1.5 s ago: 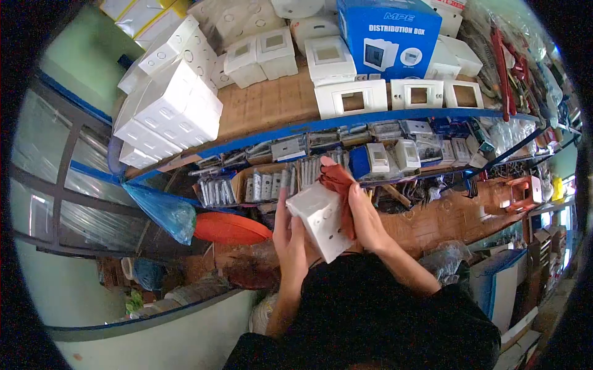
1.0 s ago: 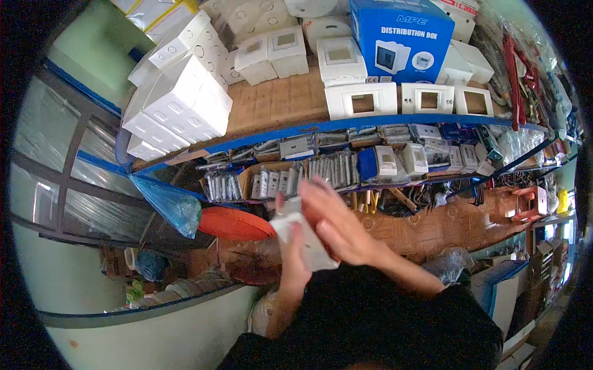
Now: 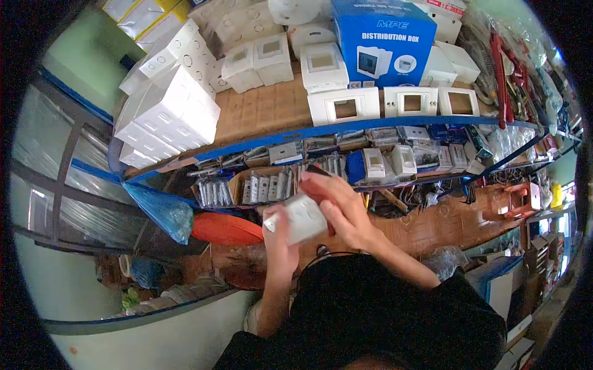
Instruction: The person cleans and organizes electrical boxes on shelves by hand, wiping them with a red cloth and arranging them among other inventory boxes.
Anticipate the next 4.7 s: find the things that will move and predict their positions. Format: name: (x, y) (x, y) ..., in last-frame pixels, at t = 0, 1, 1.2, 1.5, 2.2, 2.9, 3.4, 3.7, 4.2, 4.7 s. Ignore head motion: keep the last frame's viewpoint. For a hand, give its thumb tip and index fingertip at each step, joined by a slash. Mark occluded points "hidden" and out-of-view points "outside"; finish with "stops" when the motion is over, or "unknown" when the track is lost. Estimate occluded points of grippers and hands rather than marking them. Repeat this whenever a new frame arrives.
red cloth: (315, 180) (287, 189) (292, 203) (331, 203) (313, 204) (312, 231) (318, 213) (352, 205) (323, 221) (327, 217)
white electrical box with window: (296, 220) (307, 234) (271, 213) (300, 224) (309, 241) (281, 215) (292, 195) (312, 219) (307, 221) (300, 216)
left hand: (279, 214)/(281, 201) (290, 224)/(297, 210) (260, 214)/(277, 199) (267, 224)/(286, 206) (297, 225)/(288, 200) (257, 210)/(275, 195) (271, 206)/(286, 191) (285, 225)/(297, 203) (287, 212)/(305, 199) (277, 210)/(288, 198)
right hand: (319, 209)/(307, 178) (294, 207)/(285, 175) (296, 240)/(283, 209) (339, 198)/(323, 193) (322, 220)/(308, 197) (309, 237)/(305, 205) (312, 242)/(313, 206) (365, 201)/(339, 194) (326, 249)/(311, 223) (327, 243)/(316, 216)

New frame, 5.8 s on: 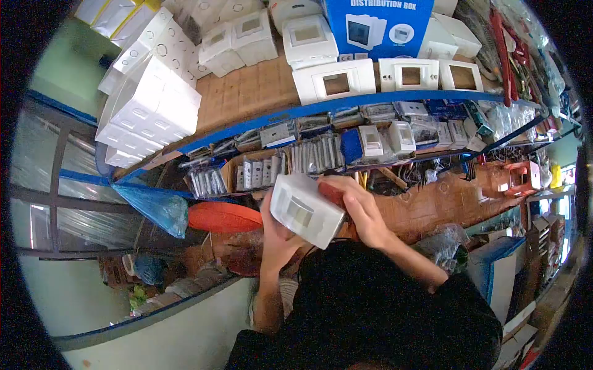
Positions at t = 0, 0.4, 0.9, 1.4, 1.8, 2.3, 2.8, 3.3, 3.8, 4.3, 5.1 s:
red cloth: (332, 193) (317, 214) (306, 216) (326, 176) (299, 208) (321, 223) (343, 236) (303, 208) (314, 205) (403, 233) (400, 217)
white electrical box with window: (307, 210) (291, 205) (311, 250) (310, 218) (269, 201) (285, 203) (309, 216) (285, 205) (288, 191) (313, 153) (320, 149)
left hand: (313, 233)/(277, 188) (279, 221)/(293, 205) (311, 272)/(308, 230) (278, 233)/(287, 206) (263, 211)/(272, 193) (280, 206)/(272, 193) (285, 229)/(309, 192) (266, 202)/(286, 187) (269, 190)/(289, 175) (307, 144)/(304, 149) (249, 112)/(244, 98)
right hand: (343, 194)/(323, 184) (317, 242)/(302, 215) (316, 214)/(292, 208) (341, 179)/(314, 161) (299, 237)/(284, 207) (314, 218)/(309, 183) (329, 211)/(323, 206) (305, 235)/(291, 202) (312, 220)/(308, 187) (411, 217)/(410, 208) (409, 202)/(403, 198)

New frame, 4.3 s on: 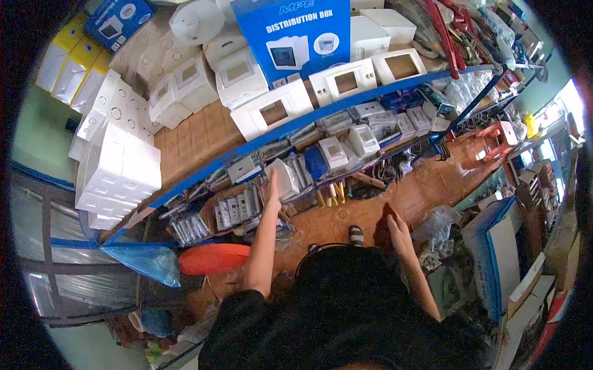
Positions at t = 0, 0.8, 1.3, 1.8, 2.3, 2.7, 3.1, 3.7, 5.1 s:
red cloth: (385, 233) (379, 218) (371, 223) (378, 221) (361, 211) (252, 234) (208, 256) (229, 250) (214, 254)
white electrical box with window: (168, 103) (168, 103) (167, 103) (146, 85) (222, 197) (277, 261) (249, 270) (254, 273) (237, 272)
left hand: (273, 171)/(273, 176) (195, 163)/(188, 152) (174, 84)/(151, 88) (152, 72)/(123, 79) (181, 243)/(203, 194) (245, 263)/(260, 241) (233, 268)/(228, 252) (265, 284)/(236, 261) (220, 275)/(217, 257)
right hand: (388, 216)/(385, 208) (383, 201)/(378, 199) (371, 206)/(364, 200) (376, 199)/(370, 203) (374, 193)/(355, 199) (267, 263)/(242, 232) (217, 265)/(201, 242) (232, 247)/(228, 245) (221, 265)/(213, 241)

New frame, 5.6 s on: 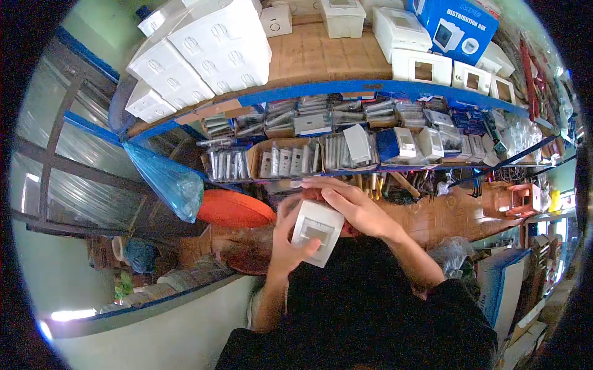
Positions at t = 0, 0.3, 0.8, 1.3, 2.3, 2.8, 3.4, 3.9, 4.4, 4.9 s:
red cloth: (315, 195) (318, 200) (319, 202) (312, 198) (305, 211) (322, 207) (324, 185) (313, 191) (335, 224) (352, 208)
white electrical box with window: (317, 232) (299, 214) (296, 210) (299, 214) (285, 205) (303, 214) (306, 218) (301, 223) (296, 204) (289, 206)
left hand: (319, 239)/(302, 199) (279, 216)/(289, 198) (274, 210)/(293, 193) (298, 218)/(263, 194) (261, 203)/(278, 188) (276, 206)/(280, 188) (286, 210)/(288, 188) (273, 213)/(292, 193) (253, 217)/(266, 192) (254, 214)/(281, 185)
right hand: (324, 194)/(307, 186) (321, 214)/(315, 185) (316, 221)/(309, 193) (318, 188)/(305, 183) (307, 231)/(299, 202) (320, 184)/(310, 166) (329, 178)/(318, 157) (316, 198)/(312, 166) (335, 194)/(315, 197) (369, 192)/(366, 187)

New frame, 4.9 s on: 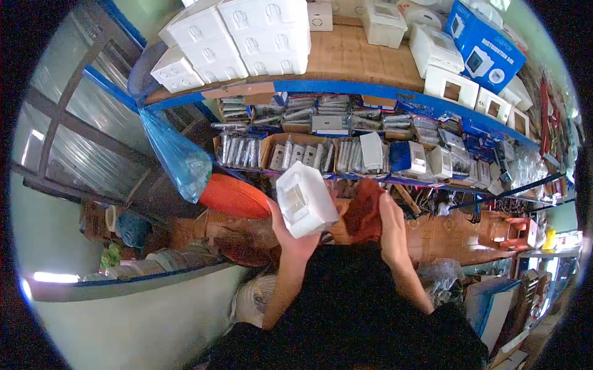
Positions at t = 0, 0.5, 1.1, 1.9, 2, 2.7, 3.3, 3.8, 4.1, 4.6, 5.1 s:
red cloth: (364, 211) (312, 198) (318, 189) (362, 215) (374, 214) (410, 237) (430, 211) (442, 214) (441, 211) (374, 180) (341, 147)
white electrical box with window: (306, 199) (296, 182) (306, 217) (336, 176) (336, 169) (342, 150) (350, 145) stops
white electrical box with window: (384, 24) (384, 24) (384, 24) (384, 24) (384, 24) (384, 24) (384, 24) outside (373, 129) (339, 197) (334, 198)
left hand: (267, 201)/(300, 177) (274, 197)/(301, 172) (296, 206)/(299, 191) (329, 162)/(320, 156) (333, 156)/(322, 150) (345, 139)/(327, 142) (416, 28)/outside (420, 13)/outside (367, 106)/(329, 67) (327, 173)/(333, 161) (343, 180)/(323, 155)
right hand: (384, 197)/(379, 193) (299, 236)/(288, 202) (322, 208)/(315, 178) (368, 209)/(368, 193) (384, 210)/(383, 195) (421, 227)/(416, 220) (435, 193)/(425, 195) (447, 198)/(438, 196) (446, 194)/(434, 194) (377, 187)/(370, 155) (357, 163)/(349, 135)

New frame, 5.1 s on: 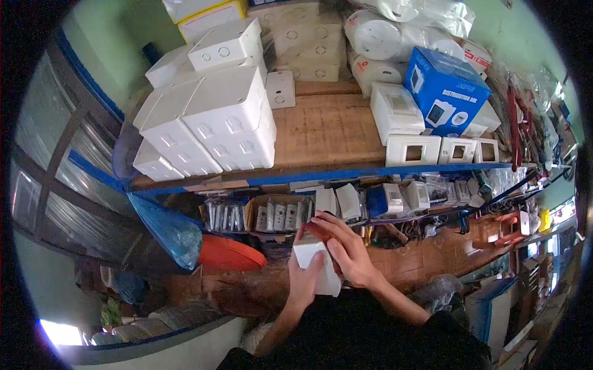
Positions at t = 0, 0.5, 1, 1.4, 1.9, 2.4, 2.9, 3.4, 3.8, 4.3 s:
red cloth: (313, 231) (346, 229) (349, 235) (359, 255) (368, 229) (361, 231) (372, 226) (358, 257) (356, 242) (355, 242)
white electrical box with window: (316, 264) (325, 251) (315, 241) (316, 246) (335, 252) (333, 255) (345, 261) (325, 249) (319, 250) (311, 240)
left hand: (320, 252)/(301, 229) (343, 241)/(309, 217) (322, 233)/(310, 214) (312, 250)/(298, 209) (356, 252)/(311, 219) (350, 253)/(314, 225) (365, 265)/(332, 229) (337, 243)/(305, 217) (326, 239)/(303, 213) (301, 229)/(287, 212)
right hand: (328, 243)/(319, 218) (355, 245)/(338, 226) (349, 260)/(338, 232) (352, 278)/(350, 237) (366, 219)/(344, 198) (374, 222)/(346, 204) (386, 212)/(354, 204) (361, 239)/(355, 219) (355, 248)/(351, 219) (349, 265)/(341, 244)

